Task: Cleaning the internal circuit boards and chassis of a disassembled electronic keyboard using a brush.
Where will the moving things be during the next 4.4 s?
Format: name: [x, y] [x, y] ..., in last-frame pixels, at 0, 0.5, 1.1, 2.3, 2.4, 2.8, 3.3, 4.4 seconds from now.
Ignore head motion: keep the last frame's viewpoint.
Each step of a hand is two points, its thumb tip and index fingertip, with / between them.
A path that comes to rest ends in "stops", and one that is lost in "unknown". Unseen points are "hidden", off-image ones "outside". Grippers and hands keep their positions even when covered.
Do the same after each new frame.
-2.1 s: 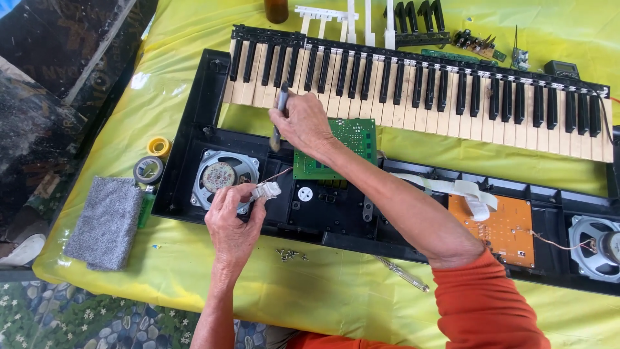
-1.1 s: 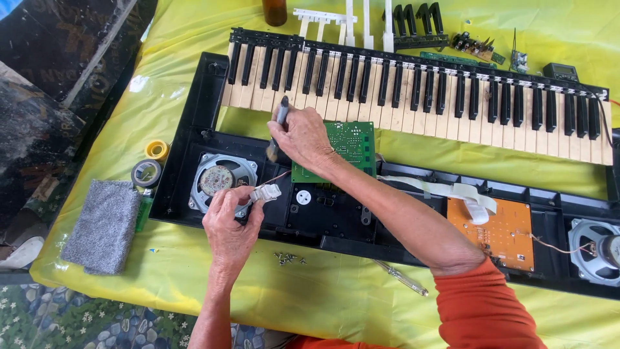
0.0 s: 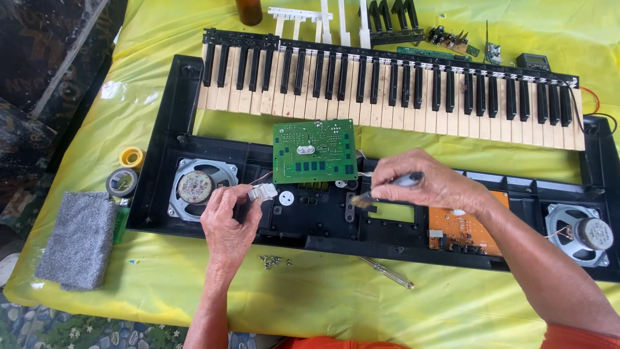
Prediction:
small paintbrush with grey handle: [386, 190] [366, 130] [354, 130] [335, 155] [333, 142] [328, 97] [349, 129] [358, 106]
small white rubber button pad: [306, 150] [306, 150] [306, 150] [306, 150] [306, 150] [306, 126] [313, 98] [317, 103]
right hand: [377, 194]/[367, 192] [351, 151]/[348, 146] [344, 150]/[344, 145] [329, 170]/[327, 167] [328, 157]/[325, 153] [315, 111]/[316, 103] [331, 144]/[335, 144] [323, 102]/[327, 99]

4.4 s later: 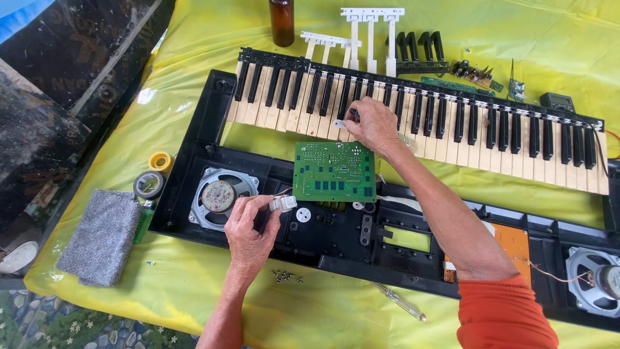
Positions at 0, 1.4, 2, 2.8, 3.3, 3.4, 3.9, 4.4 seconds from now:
small paintbrush with grey handle: [380, 130] [381, 226] [389, 171] [369, 163] [363, 158] stops
large white rubber button pad: [283, 204] [282, 209] [288, 212] stops
small white rubber button pad: [340, 124] [347, 239] [333, 170] [323, 169] stops
left hand: [276, 207]/[272, 198] [280, 215]/[271, 210] [286, 217]/[277, 214] stops
right hand: [346, 123]/[350, 121] [360, 239]/[358, 237] [346, 174]/[347, 171] [326, 168]/[326, 155] [326, 166]/[329, 169] stops

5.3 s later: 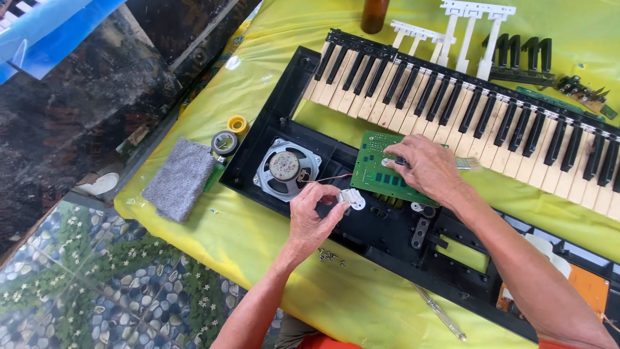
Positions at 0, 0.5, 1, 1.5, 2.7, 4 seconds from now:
small paintbrush with grey handle: [439, 163] [452, 199] [431, 211] [451, 204] [466, 186] [461, 188]
large white rubber button pad: [349, 197] [365, 196] [383, 199] [392, 191] [394, 181] [400, 179]
left hand: [348, 201]/[340, 194] [357, 201]/[350, 190] [376, 198]/[370, 192] [383, 192]/[379, 188] [381, 187]/[381, 170] [385, 184]/[389, 169]
right hand: [391, 164]/[389, 159] [404, 197]/[399, 187] [387, 221]/[383, 194] [405, 198]/[394, 183] [417, 178]/[416, 173] [408, 184]/[415, 185]

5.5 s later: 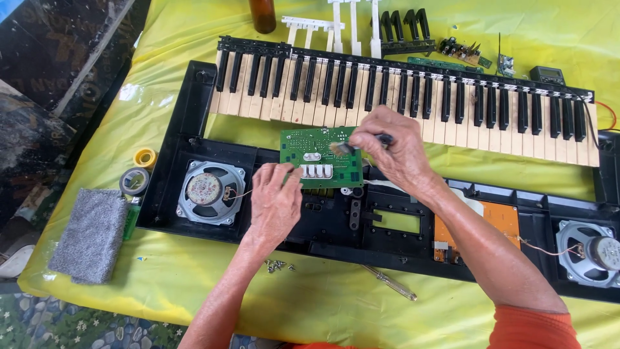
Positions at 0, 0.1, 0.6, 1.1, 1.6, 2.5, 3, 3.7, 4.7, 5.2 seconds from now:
small paintbrush with grey handle: [362, 144] [351, 145] [331, 150] [366, 137] [363, 152] [373, 153] [377, 176] [370, 219] [296, 148] [284, 144]
left hand: [297, 185]/[300, 172] [293, 189]/[294, 177] [290, 196]/[290, 187] [294, 163]/[294, 154] [304, 159]/[303, 156] [290, 161]/[291, 156] [269, 224]/[267, 214] [271, 248]/[270, 234] [268, 246]/[272, 239] [244, 248]/[235, 232]
right hand: [352, 133]/[352, 142] [334, 138]/[335, 144] [309, 143]/[317, 151] [316, 133]/[319, 133] [316, 163]/[321, 155] [322, 155]/[324, 153] [364, 179]/[372, 176] [374, 233]/[369, 221] [291, 141]/[289, 140] [284, 133]/[282, 137]

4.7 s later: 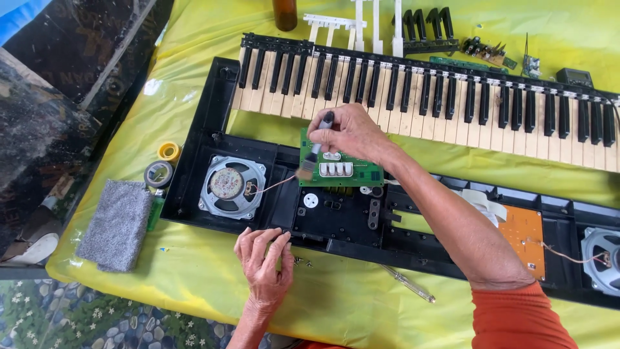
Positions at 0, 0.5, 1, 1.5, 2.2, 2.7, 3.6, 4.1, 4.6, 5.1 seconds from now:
small paintbrush with grey handle: [316, 145] [305, 141] [280, 182] [294, 132] [301, 172] [280, 159] [287, 192] [305, 161] [326, 210] [338, 213]
left hand: [286, 242]/[290, 235] [263, 242]/[254, 226] [266, 241]/[267, 229] [267, 239]/[272, 233] [269, 238]/[275, 234] [268, 238]/[273, 233] [267, 239]/[273, 236] [269, 240]/[274, 236] stops
right hand: [312, 138]/[310, 137] [305, 130]/[303, 134] [269, 181]/[272, 179] [292, 120]/[291, 119] [303, 165]/[293, 165] [273, 157]/[274, 152] [280, 202]/[280, 194] [295, 165]/[291, 161] [323, 211]/[323, 206] [332, 215]/[334, 208]

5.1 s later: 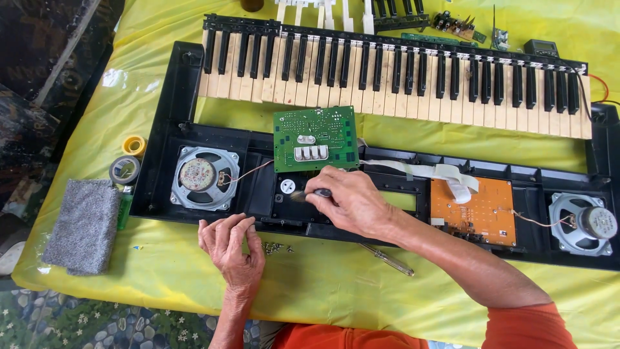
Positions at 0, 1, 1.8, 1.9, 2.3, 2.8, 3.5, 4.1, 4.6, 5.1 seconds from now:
small paintbrush with grey handle: [312, 195] [354, 189] [351, 186] [355, 197] [364, 214] [352, 194] [386, 188] [407, 188] [401, 198] [442, 180]
left hand: [249, 224]/[254, 220] [252, 224]/[255, 221] [252, 223]/[256, 221] [253, 223]/[256, 221] [253, 223]/[256, 220] [253, 223]/[257, 221] [324, 230]/[318, 214] [370, 232]/[353, 213] [365, 234]/[355, 209] [364, 239]/[354, 218]
right hand: [307, 197]/[308, 190] [353, 196]/[344, 191] [347, 193]/[349, 190] [357, 206]/[351, 203] [362, 221]/[359, 220] [351, 202]/[347, 193] [388, 197]/[384, 189] [406, 192]/[404, 189] [400, 198]/[398, 196] [446, 173]/[444, 175]

